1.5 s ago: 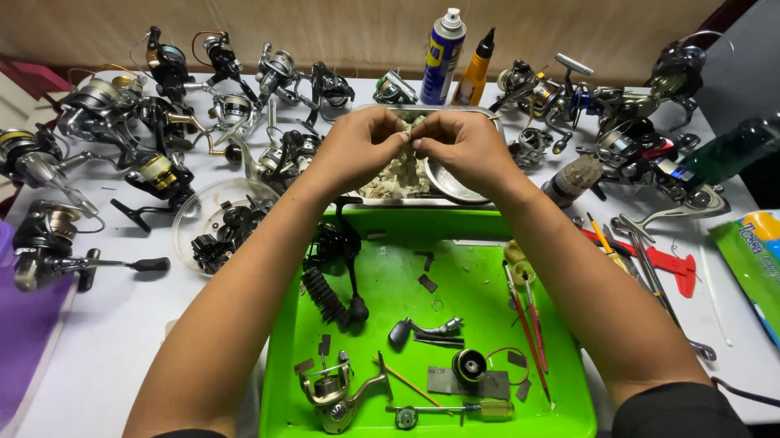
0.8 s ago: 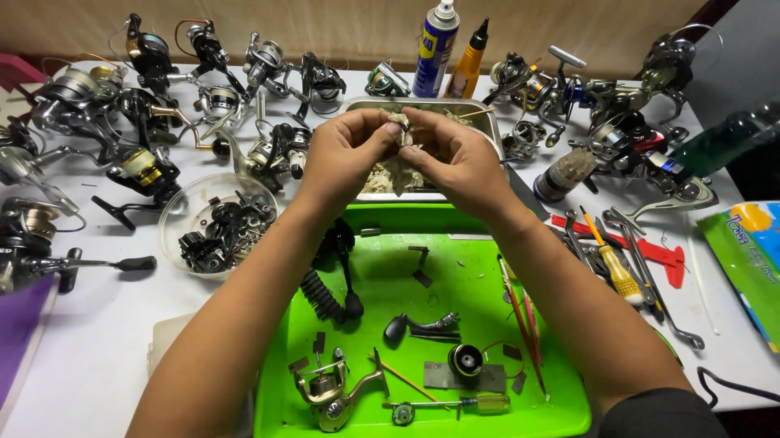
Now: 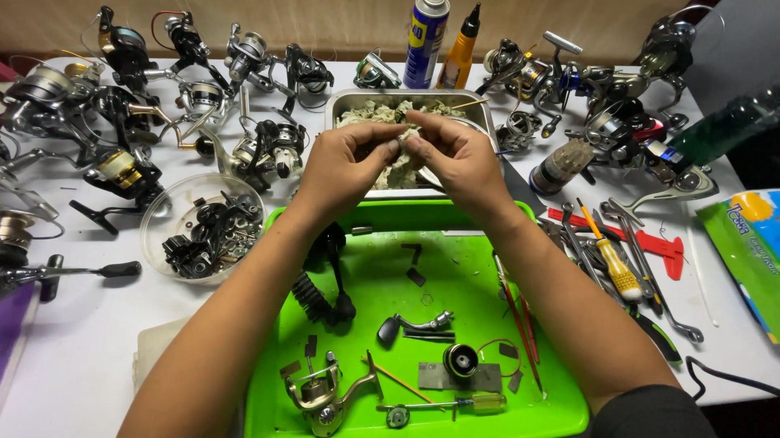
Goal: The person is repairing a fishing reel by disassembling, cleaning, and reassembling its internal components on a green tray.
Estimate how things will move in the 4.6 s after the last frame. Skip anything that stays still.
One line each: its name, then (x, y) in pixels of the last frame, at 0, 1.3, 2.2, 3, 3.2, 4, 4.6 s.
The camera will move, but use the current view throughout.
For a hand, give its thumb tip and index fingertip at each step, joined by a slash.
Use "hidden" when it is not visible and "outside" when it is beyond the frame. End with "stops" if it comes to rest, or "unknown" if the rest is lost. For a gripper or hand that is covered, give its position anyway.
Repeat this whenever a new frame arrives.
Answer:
crumpled stained tissue: (406, 148) (397, 159) (397, 167) (395, 171) (399, 171) (394, 147) (391, 167)
left hand: (394, 142)/(406, 126) (403, 142)/(404, 128) (405, 141)/(407, 134) (409, 146)/(402, 139) (399, 150)/(410, 137) (393, 145)/(382, 145) (394, 153)/(387, 154)
right hand: (409, 142)/(406, 120) (409, 154)/(407, 137) (404, 153)/(403, 124) (402, 158)/(395, 154) (409, 156)/(406, 164) (414, 147)/(408, 127) (415, 150)/(408, 153)

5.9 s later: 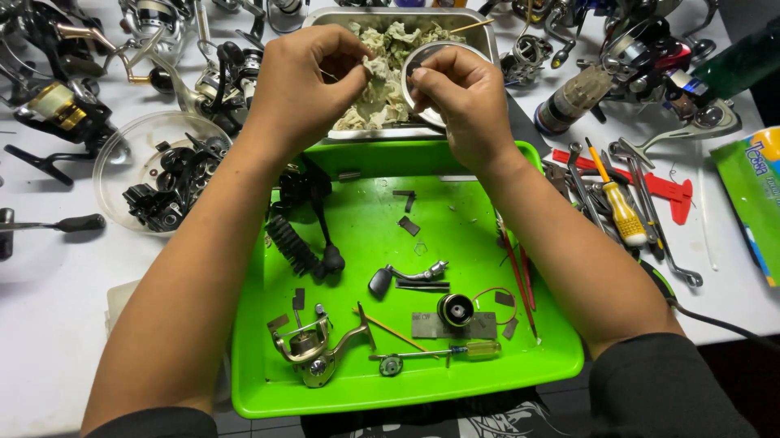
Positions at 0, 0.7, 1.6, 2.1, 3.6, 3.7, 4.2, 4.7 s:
small metal reel part: (412, 74) (399, 72) hidden hidden hidden hidden (442, 134) (446, 131)
left hand: (360, 70)/(370, 65) (350, 50)/(357, 28) (426, 206)/(445, 185) (399, 207)/(409, 199) (402, 284)/(404, 277) (402, 284)/(404, 276) (410, 276)/(405, 275) (414, 275)/(418, 271)
right hand: (416, 74)/(420, 81) (405, 77)/(397, 73) (472, 131)/(457, 108) (432, 157)/(427, 144) (440, 148)/(433, 131) (439, 148)/(434, 135) (446, 138)/(442, 128) (452, 133)/(450, 113)

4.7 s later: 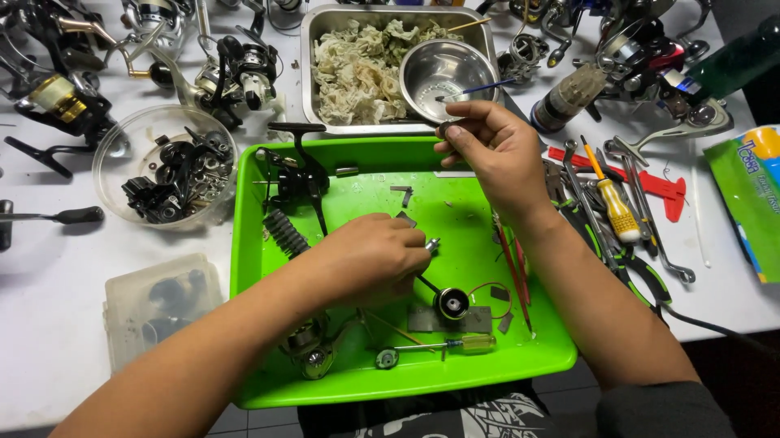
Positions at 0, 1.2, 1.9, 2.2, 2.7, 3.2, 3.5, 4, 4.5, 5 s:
folded dark sandpaper strip: (427, 282) (393, 167) (382, 172) (403, 143) (409, 141) (400, 153) (386, 169) (388, 173) (389, 172) (390, 164)
small metal reel part: (444, 129) (388, 157) (370, 152) (369, 150) (371, 151) (370, 149) (376, 153) hidden hidden hidden
left hand: (411, 271)/(415, 267) (383, 159)/(386, 139) (365, 154)/(369, 144) (363, 153)/(368, 137) (364, 152)/(369, 143) (365, 153)/(367, 140) (368, 156)/(369, 142) (372, 163)/(364, 123) (371, 160)/(362, 122) (379, 165)/(367, 125)
right hand: (449, 131)/(447, 111) (394, 151)/(385, 156) (396, 152)/(375, 146) (406, 132)/(388, 118) (424, 122)/(398, 129) (402, 149)/(395, 124) (387, 167)/(381, 139) (391, 166)/(389, 157) (392, 163)/(388, 155) (394, 150)/(389, 143)

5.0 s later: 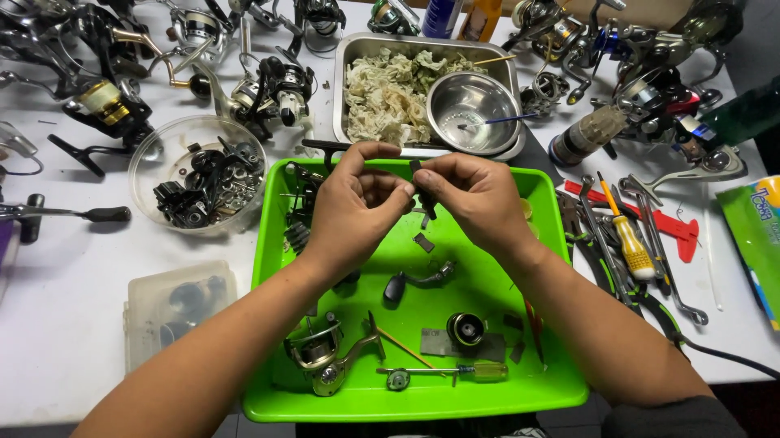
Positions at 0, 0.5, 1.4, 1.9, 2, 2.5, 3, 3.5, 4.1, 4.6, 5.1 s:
folded dark sandpaper strip: (423, 190) (437, 175) (427, 184) (422, 193) (420, 190) (422, 188) (438, 165) (423, 188) (422, 190) (420, 191) (421, 184)
left hand: (408, 189)/(399, 150) (404, 181)/(408, 169) (411, 180)/(413, 176) (402, 173)/(409, 181) (398, 174)/(407, 183) stops
right hand: (422, 175)/(417, 169) (438, 158)/(437, 153) (426, 166)/(426, 164) (418, 179)/(419, 175) (419, 176)/(419, 173) (420, 176)/(419, 171) (440, 150)/(440, 148) (419, 174)/(419, 168) (416, 179)/(417, 172) (416, 181)/(416, 174) (418, 171)/(419, 166)

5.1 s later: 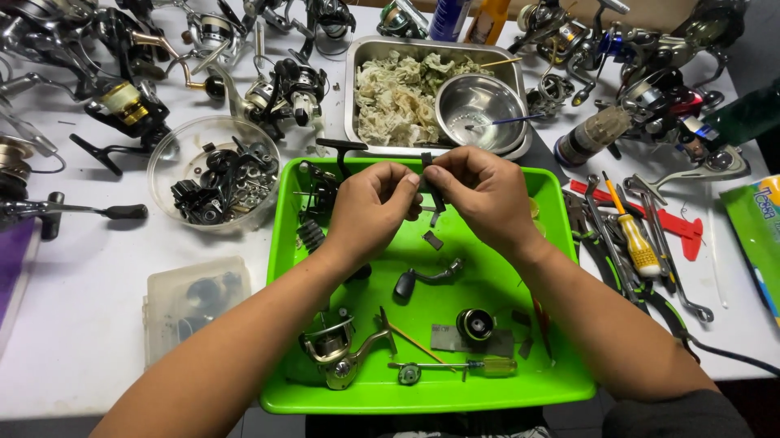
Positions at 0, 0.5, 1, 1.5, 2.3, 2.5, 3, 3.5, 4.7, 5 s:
folded dark sandpaper strip: (433, 183) (434, 181) (432, 182) (431, 184) (426, 178) (425, 176) (420, 175) (419, 169) (431, 181) (431, 179)
left hand: (412, 177)/(421, 186) (424, 179)/(427, 170) (421, 180)/(426, 179) (416, 175)/(425, 180) (413, 175)/(417, 178) (413, 172)/(416, 173) (412, 172)/(412, 166) (417, 175)/(418, 166) (417, 180)/(415, 152) (417, 178)/(414, 150)
right hand: (430, 170)/(431, 166) (436, 167)/(431, 170) (433, 169)/(430, 163) (430, 171)/(427, 170) (431, 175)/(428, 165) (423, 178)/(423, 162) (426, 177)/(421, 163) (415, 186)/(416, 163) (429, 175)/(425, 177) (424, 174)/(422, 179)

